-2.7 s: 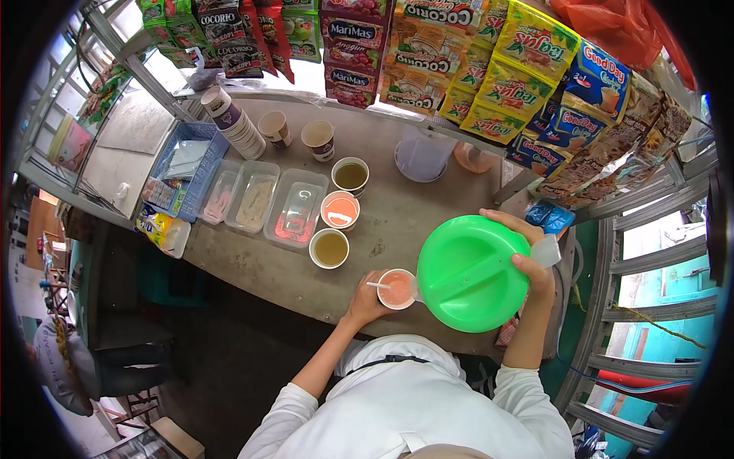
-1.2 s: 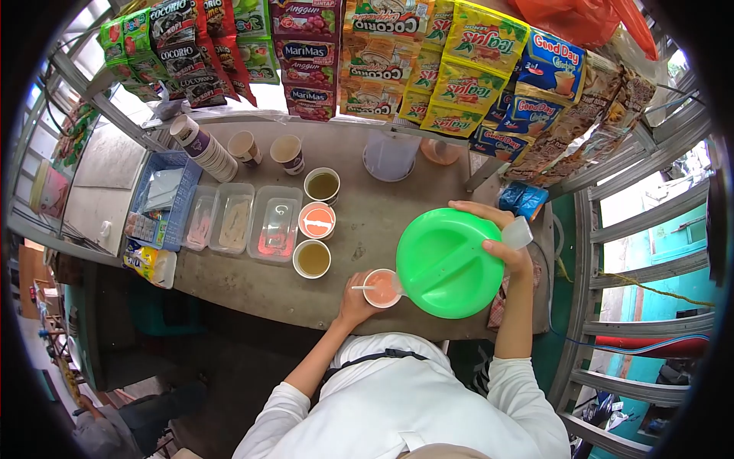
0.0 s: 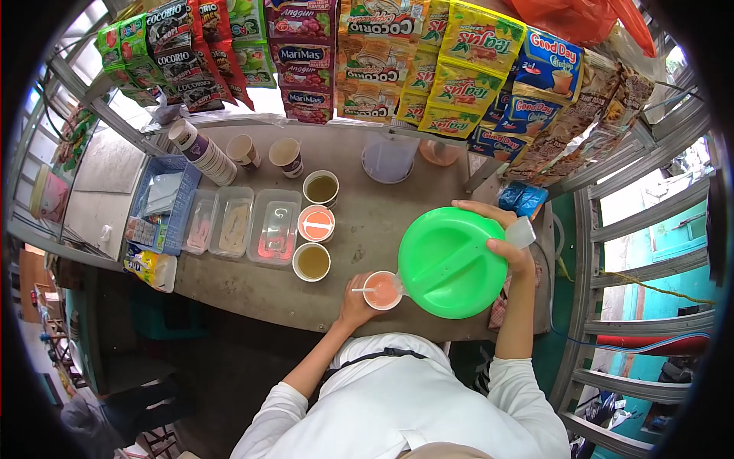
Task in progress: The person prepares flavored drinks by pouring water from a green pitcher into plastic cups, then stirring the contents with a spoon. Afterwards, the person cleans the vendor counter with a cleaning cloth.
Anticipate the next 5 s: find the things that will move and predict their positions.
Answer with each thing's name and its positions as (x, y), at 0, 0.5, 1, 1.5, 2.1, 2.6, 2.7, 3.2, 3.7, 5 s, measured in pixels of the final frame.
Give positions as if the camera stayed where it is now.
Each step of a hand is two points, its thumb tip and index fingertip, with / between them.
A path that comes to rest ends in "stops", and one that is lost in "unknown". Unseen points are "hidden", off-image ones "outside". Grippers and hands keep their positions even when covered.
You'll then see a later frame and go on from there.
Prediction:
pitcher with green lid: (453, 263) (454, 264) (452, 266) (450, 268) (450, 268) (472, 266) (477, 266) (517, 250) (520, 230) (516, 230)
white cup with orange-pink drink: (383, 290) (383, 291) (383, 291) (383, 291) (383, 291) (383, 290) (386, 289) (397, 275) stops
small white plastic spoon: (368, 290) (368, 290) (368, 290) (368, 290) (368, 290) (368, 290) (368, 290) (368, 290) (368, 290) (384, 271)

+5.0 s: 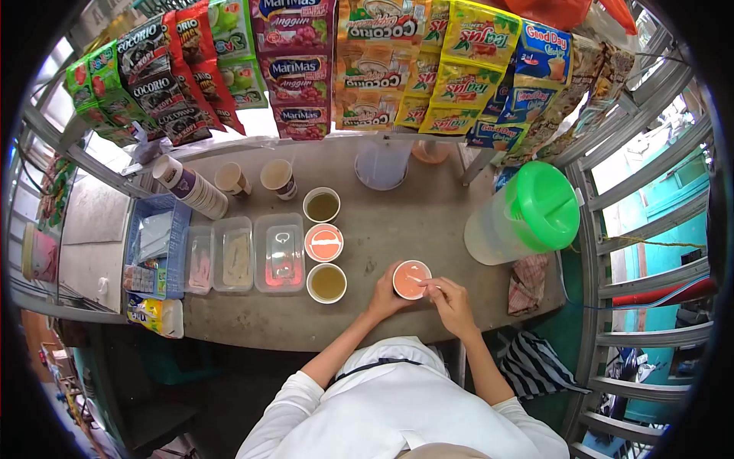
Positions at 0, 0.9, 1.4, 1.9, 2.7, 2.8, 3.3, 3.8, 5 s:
small white plastic spoon: (419, 281) (410, 287) (422, 292) (417, 288) (416, 286) (416, 285) (411, 301) (419, 315) (423, 322)
right hand: (430, 286)/(422, 284) (424, 289)/(418, 280) (428, 293)/(427, 290) (425, 287)/(422, 283) (426, 286)/(422, 283) (425, 288)/(422, 284) (425, 290)/(424, 288) (424, 296)/(422, 295) (426, 301)/(422, 296)

